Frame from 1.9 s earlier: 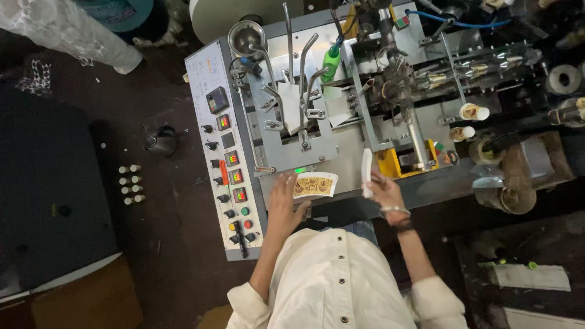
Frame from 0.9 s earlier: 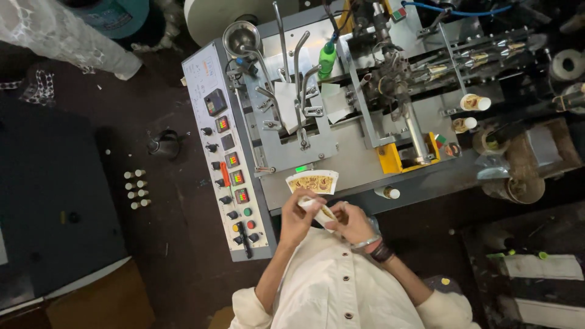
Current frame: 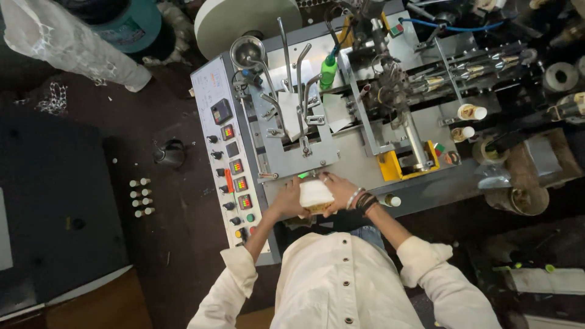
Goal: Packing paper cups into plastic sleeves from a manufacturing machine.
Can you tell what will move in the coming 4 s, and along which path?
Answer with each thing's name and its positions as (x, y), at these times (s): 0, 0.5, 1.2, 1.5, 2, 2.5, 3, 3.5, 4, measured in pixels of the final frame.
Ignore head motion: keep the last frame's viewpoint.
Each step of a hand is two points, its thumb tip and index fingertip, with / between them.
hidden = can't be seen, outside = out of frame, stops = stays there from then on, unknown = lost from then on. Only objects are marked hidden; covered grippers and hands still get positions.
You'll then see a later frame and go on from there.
stack of printed paper cup blanks: (315, 195) (328, 198) (364, 188) (361, 184) (352, 180) (352, 182) (352, 209) (374, 209) (338, 200)
left hand: (309, 217)/(299, 179) (322, 214)/(316, 179) (357, 202)/(347, 166) (357, 200)/(346, 163) (354, 197)/(346, 162) (356, 198)/(350, 161) (337, 221)/(348, 185) (371, 196)/(369, 169) (366, 206)/(356, 180)
right hand: (325, 216)/(322, 173) (336, 216)/(333, 176) (373, 202)/(395, 169) (389, 201)/(418, 165) (346, 198)/(368, 160) (345, 205)/(363, 159) (353, 231)/(364, 192) (373, 221)/(368, 216) (337, 208)/(338, 186)

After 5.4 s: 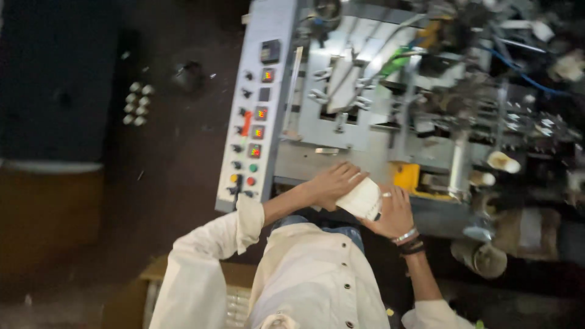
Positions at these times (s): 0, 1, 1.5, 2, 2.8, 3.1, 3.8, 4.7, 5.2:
stack of printed paper cup blanks: (360, 198) (378, 180) (373, 183) (373, 207) (386, 39) (360, 61) (347, 65) stops
short stack of paper cups: (396, 211) (396, 211) (396, 211) (396, 211) (396, 211) (396, 211) (396, 211) (350, 197) (315, 157)
left hand: (333, 203)/(366, 172) (369, 197)/(370, 160) (364, 197)/(366, 163) (357, 197)/(386, 198) outside (367, 19)/(365, 29) (333, 112)/(325, 113) (322, 250)/(323, 247) (320, 262)/(317, 256)
right hand: (359, 216)/(379, 184) (356, 201)/(395, 177) (392, 195)/(419, 169) (392, 215)/(376, 205) (404, 53)/(386, 57) (374, 72)/(361, 79) (367, 225)/(377, 222) (339, 203)/(349, 186) (315, 170)/(327, 149)

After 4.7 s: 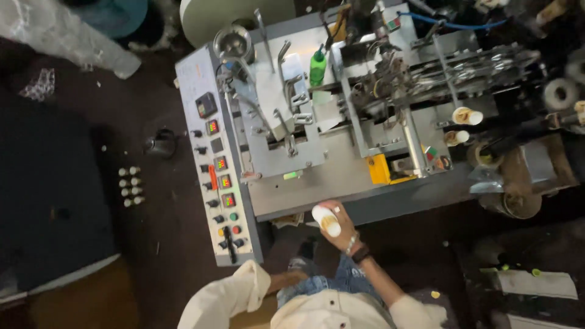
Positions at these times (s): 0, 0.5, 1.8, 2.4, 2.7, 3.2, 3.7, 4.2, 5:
short stack of paper cups: (326, 220) (278, 195) (273, 190) (273, 190) (273, 190) (273, 190) (262, 188) (255, 190) (255, 190)
stack of nested paper cups: hidden hidden outside (345, 249) (388, 209) (304, 237) (300, 229) (285, 229) (263, 276)
left hand: (332, 276)/(332, 272) (335, 287)/(332, 282) (318, 236)/(312, 227) (300, 221)/(291, 189) (337, 269)/(330, 245) (287, 232)/(278, 214) (268, 192)/(254, 182) (283, 234)/(272, 208) (266, 266)/(243, 244)
right hand: (320, 229)/(321, 210) (285, 206)/(288, 183) outside (402, 267)/(388, 235) (419, 176)/(419, 151) (304, 190)/(298, 184) (297, 187)/(291, 180) (280, 192)/(277, 187) (275, 195)/(284, 179)

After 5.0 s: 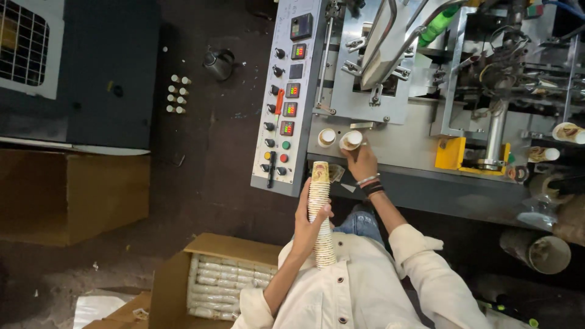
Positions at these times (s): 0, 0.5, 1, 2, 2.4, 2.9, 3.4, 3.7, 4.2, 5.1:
stack of nested paper cups: (321, 215) (325, 210) (329, 208) (357, 194) (329, 194) (318, 190) (361, 189) (385, 170) (378, 147) (378, 140)
short stack of paper cups: hidden hidden hidden hidden (389, 149) (364, 141) stops
left hand: (330, 207)/(311, 179) (333, 205)/(315, 177) (337, 202)/(319, 176) (354, 222)/(349, 190) (335, 196)/(332, 181) (323, 188)/(321, 177) (336, 175)/(355, 179) (341, 182)/(354, 179) (318, 191)/(325, 187) (399, 202)/(395, 198)
right hand: (344, 149)/(359, 137) (341, 150)/(355, 128) (342, 147)/(358, 122) (369, 191)/(365, 176) (371, 159)/(383, 147) (357, 153)/(375, 138) (354, 195)/(374, 172) (367, 176)/(382, 164) (372, 160)/(393, 145) (547, 167)/(558, 169)

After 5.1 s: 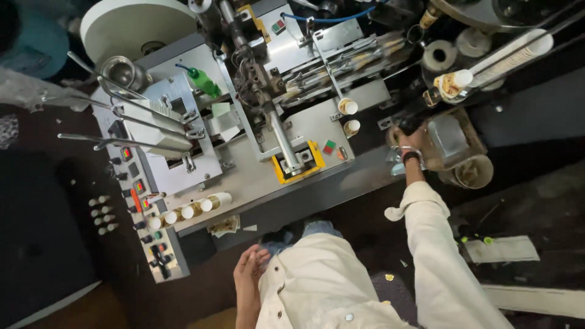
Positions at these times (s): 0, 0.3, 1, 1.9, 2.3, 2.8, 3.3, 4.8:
stack of printed paper cups: (347, 107) (347, 107) (365, 106) (378, 153) (347, 203) (247, 253) (236, 267) (224, 274)
stack of printed paper cups: (352, 127) (352, 127) (352, 127) (364, 155) hidden hidden hidden hidden
left hand: (251, 251)/(255, 244) (253, 242)/(257, 236) (272, 239)/(271, 232) (273, 242)/(269, 233) (267, 249)/(262, 239) (222, 240)/(228, 220) (212, 245)/(232, 243) (186, 264)/(207, 255)
right hand: (393, 126)/(406, 119) (393, 133)/(418, 122) (350, 109)/(366, 96) (368, 157)/(382, 151) (332, 206)/(334, 196) (254, 293)/(244, 280) (209, 223)/(208, 211) (213, 209)/(209, 189)

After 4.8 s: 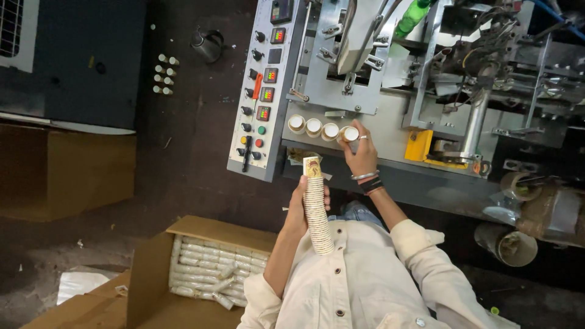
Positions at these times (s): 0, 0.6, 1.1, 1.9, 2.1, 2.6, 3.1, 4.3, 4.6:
stack of printed paper cups: (316, 206) (363, 194) (384, 145) (365, 136) stops
stack of printed paper cups: hidden hidden (331, 190) (326, 192) (327, 189) (348, 181) (414, 200) (421, 189) (430, 190)
long stack of nested paper cups: hidden hidden hidden hidden hidden outside outside (572, 186) (529, 184)
left hand: (302, 178)/(322, 181) (346, 212)/(346, 197) (333, 187)/(331, 184) (326, 187)/(325, 184) (328, 185)/(327, 182) (332, 173)/(342, 178) (396, 180)/(414, 190) (415, 185)/(417, 173) (429, 189)/(421, 174)
right hand: (342, 141)/(356, 121) (383, 172)/(374, 164) (364, 157)/(378, 147) (362, 141)/(377, 125) (369, 142)/(384, 127) (364, 176)/(372, 153) (401, 207)/(416, 187) unknown

